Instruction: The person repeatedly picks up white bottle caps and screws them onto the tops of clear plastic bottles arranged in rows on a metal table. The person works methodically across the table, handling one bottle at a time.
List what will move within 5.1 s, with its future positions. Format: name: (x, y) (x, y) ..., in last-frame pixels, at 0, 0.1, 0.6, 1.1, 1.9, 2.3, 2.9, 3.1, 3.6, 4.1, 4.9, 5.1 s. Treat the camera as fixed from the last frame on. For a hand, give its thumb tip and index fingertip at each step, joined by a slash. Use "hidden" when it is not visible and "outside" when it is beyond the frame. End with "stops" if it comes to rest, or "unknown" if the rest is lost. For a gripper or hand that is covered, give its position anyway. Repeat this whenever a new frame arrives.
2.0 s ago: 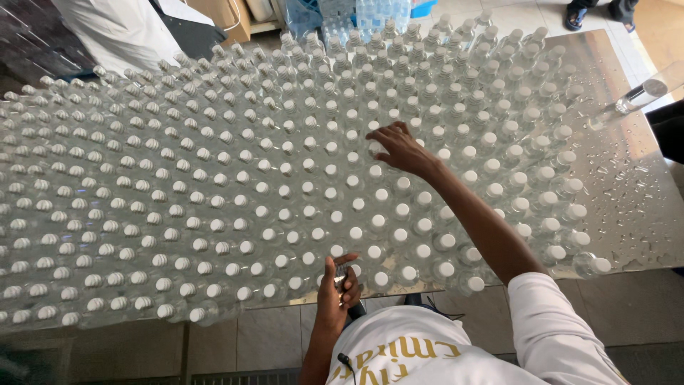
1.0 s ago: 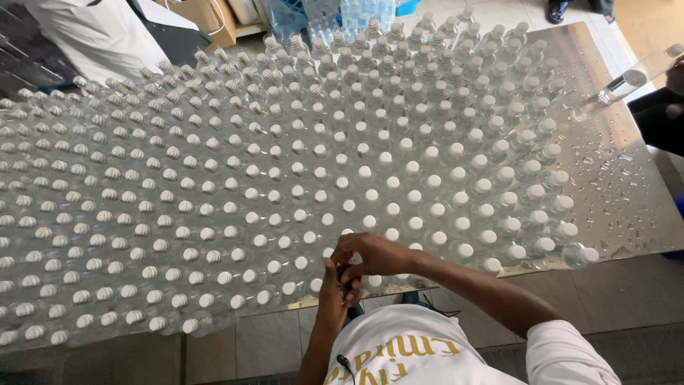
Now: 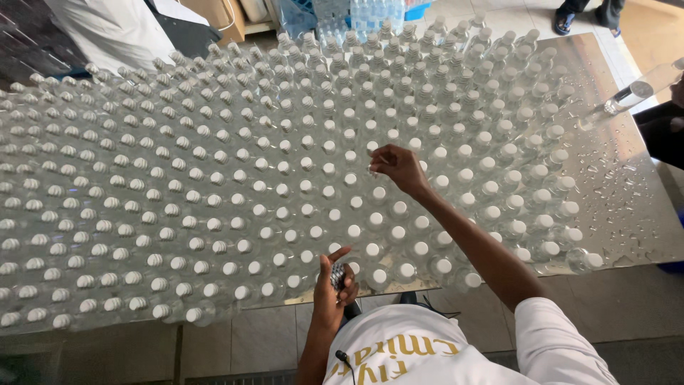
bunch of clear printed cap seals: (338, 277) (337, 277) (344, 274) (338, 277) (335, 273) (334, 273) (335, 272) (334, 273) (352, 276) (361, 276) (344, 276) (345, 273)
clear plastic cap seal: hidden hidden hidden hidden hidden hidden hidden hidden hidden (364, 258) (412, 137) (414, 136)
left hand: (323, 258)/(351, 249) (323, 258)/(351, 249) (330, 254)/(358, 250) (324, 257)/(352, 251) (321, 254)/(349, 250) (319, 254)/(348, 250) (321, 252)/(350, 250) (321, 253)/(350, 250) (337, 248)/(365, 268) (351, 248)/(375, 265) (330, 257)/(356, 249) (331, 254)/(358, 248)
right hand: (370, 167)/(372, 157) (370, 167)/(374, 155) (381, 167)/(387, 149) (371, 158)/(372, 148) (371, 161)/(370, 153) (373, 173)/(369, 160) (375, 177)/(364, 166) (377, 178)/(362, 161) (356, 273)/(349, 263) (365, 257)/(358, 250) (414, 132)/(413, 126) (416, 127)/(413, 124)

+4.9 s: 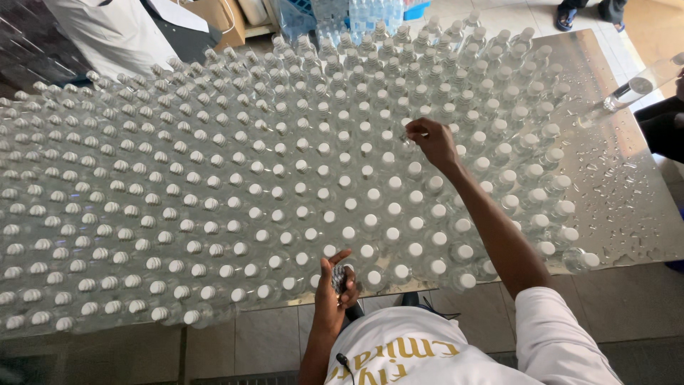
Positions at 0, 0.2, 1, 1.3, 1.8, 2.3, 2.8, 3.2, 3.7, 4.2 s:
right hand: (409, 134)/(408, 128) (411, 129)/(408, 126) (410, 142)/(410, 138) (413, 142)/(412, 141) (411, 141)/(410, 143) (413, 142)/(409, 147) (412, 149)/(410, 147) (410, 150)/(405, 137) (409, 153)/(399, 145) (408, 157)/(400, 142)

